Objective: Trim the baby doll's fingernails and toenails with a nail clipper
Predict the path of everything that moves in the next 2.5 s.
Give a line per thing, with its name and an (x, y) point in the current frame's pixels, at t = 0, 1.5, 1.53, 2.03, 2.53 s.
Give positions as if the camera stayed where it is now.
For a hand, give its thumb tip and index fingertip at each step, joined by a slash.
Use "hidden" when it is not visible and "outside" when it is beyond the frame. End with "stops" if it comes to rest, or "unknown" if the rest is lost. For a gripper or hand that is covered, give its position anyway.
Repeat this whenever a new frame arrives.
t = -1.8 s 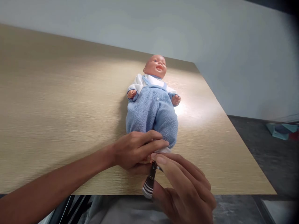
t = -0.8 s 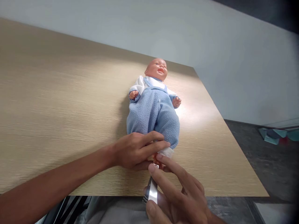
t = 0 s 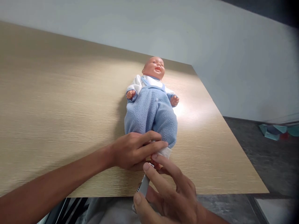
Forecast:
metal nail clipper: (144, 185) (165, 160) (165, 160) (155, 164) (142, 161)
left hand: (159, 162)/(166, 144) (158, 163)/(163, 144) (158, 162)/(163, 144) (156, 162)/(164, 139) (153, 156)/(164, 138)
right hand: (149, 181)/(134, 188) (159, 165)/(173, 146) (159, 165)/(173, 146) (156, 166)/(157, 155) (144, 164)/(143, 149)

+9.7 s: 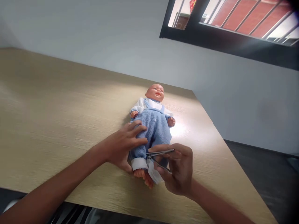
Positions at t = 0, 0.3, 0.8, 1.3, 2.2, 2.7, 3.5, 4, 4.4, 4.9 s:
metal nail clipper: (159, 157) (159, 180) (153, 182) (151, 189) (146, 188) (147, 192) (144, 186) (142, 188) (141, 193) (140, 186)
left hand: (135, 172)/(146, 144) (137, 165)/(144, 147) (139, 174)/(146, 148) (140, 171)/(146, 147) stops
right hand: (157, 163)/(165, 149) (163, 178)/(163, 180) (154, 172)/(151, 170) (153, 172)/(150, 170) (150, 178)/(144, 172) (155, 180)/(147, 182) (149, 172)/(145, 171) (149, 175)/(140, 181) (152, 177)/(142, 177) (145, 171)/(143, 172)

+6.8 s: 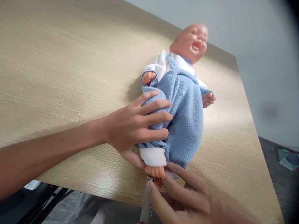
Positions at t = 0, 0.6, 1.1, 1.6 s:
metal nail clipper: (147, 200) (147, 197) (147, 195) (144, 192)
right hand: (159, 188)/(146, 188) (145, 202)/(146, 186) (148, 195)/(146, 186) (140, 207)/(144, 194)

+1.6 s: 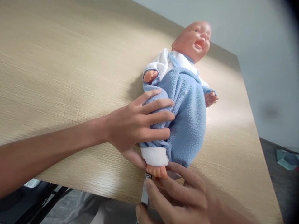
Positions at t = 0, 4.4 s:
metal nail clipper: (145, 192) (175, 216)
left hand: (152, 166)/(164, 133) (173, 187)/(175, 166)
right hand: (141, 207)/(145, 194) (188, 198)/(176, 199)

